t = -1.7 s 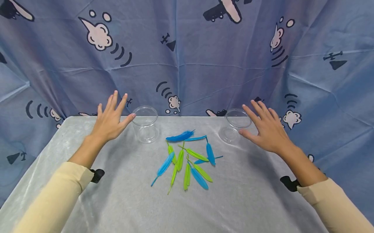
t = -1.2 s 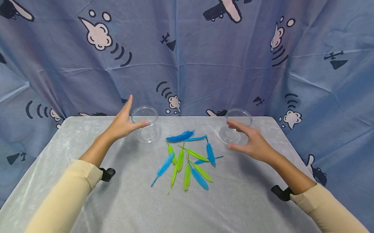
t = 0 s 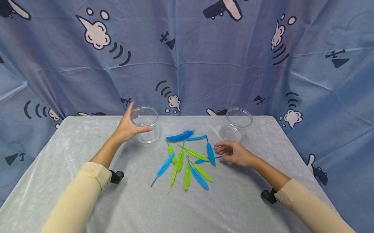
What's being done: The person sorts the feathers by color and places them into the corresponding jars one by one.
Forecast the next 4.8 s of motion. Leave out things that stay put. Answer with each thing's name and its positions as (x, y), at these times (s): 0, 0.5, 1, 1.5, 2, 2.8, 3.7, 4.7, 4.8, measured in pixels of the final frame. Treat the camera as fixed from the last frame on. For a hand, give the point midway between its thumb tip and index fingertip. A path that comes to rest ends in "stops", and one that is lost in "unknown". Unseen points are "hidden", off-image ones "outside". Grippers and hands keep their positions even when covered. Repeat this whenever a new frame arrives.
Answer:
light blue feather: (205, 161) (205, 161) (205, 158) (206, 155) (208, 155) (202, 130) (171, 112) (148, 115) (147, 116)
right hand: (223, 153) (223, 155) (222, 154) (226, 151) (227, 150) (220, 128) (193, 109) (166, 110) (165, 111)

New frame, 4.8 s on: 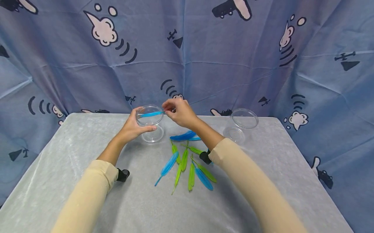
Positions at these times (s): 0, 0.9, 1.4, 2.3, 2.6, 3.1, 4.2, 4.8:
light blue feather: (152, 115) (152, 132) stops
right hand: (170, 110) (167, 113) (199, 121) (215, 139) (215, 141) (216, 143) (217, 145) (221, 147)

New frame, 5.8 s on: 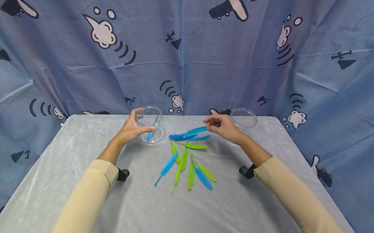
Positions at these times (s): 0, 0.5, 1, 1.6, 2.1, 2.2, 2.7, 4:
light blue feather: (196, 131) (187, 120) (180, 109) (163, 111) (153, 118) (152, 118) (152, 123) (150, 129)
right hand: (211, 126) (204, 114) (197, 104) (178, 104) (166, 108) (165, 109) (160, 113) (211, 130)

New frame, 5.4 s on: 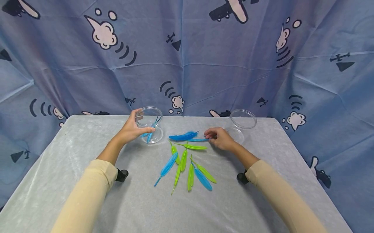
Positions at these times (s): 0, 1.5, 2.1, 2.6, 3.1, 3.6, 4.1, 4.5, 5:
light blue feather: (197, 140) (200, 129) (193, 116) (185, 107) (174, 107) (165, 112) (156, 117) (157, 121) (157, 121)
right hand: (213, 137) (216, 124) (212, 112) (206, 104) (194, 103) (183, 104) (173, 108) (174, 111) (199, 117)

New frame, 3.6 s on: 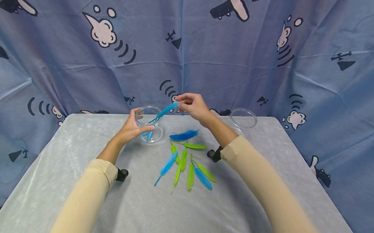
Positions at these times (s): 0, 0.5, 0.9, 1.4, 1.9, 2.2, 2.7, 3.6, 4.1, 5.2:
light blue feather: (165, 111) (156, 116) (157, 120) stops
darker blue feather: (184, 136) (184, 136) (184, 136) (184, 136) (184, 136) (184, 136) (184, 136) (184, 136) (185, 134) (185, 111)
right hand: (183, 103) (173, 107) (174, 110) (199, 116) (209, 125) (208, 127) (204, 130) (205, 131) (206, 128) (206, 105)

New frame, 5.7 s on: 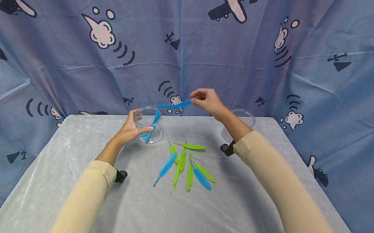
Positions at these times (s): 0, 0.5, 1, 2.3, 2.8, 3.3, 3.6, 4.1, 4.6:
darker blue feather: (175, 106) (159, 111) (154, 120) (150, 131) stops
green feather: (190, 176) (190, 176) (190, 176) (190, 176) (190, 176) (190, 176) (190, 176) (191, 176) (198, 177)
right hand: (197, 100) (182, 103) (172, 106) (189, 133) (195, 148) (196, 155) (196, 158) (196, 161) (197, 162)

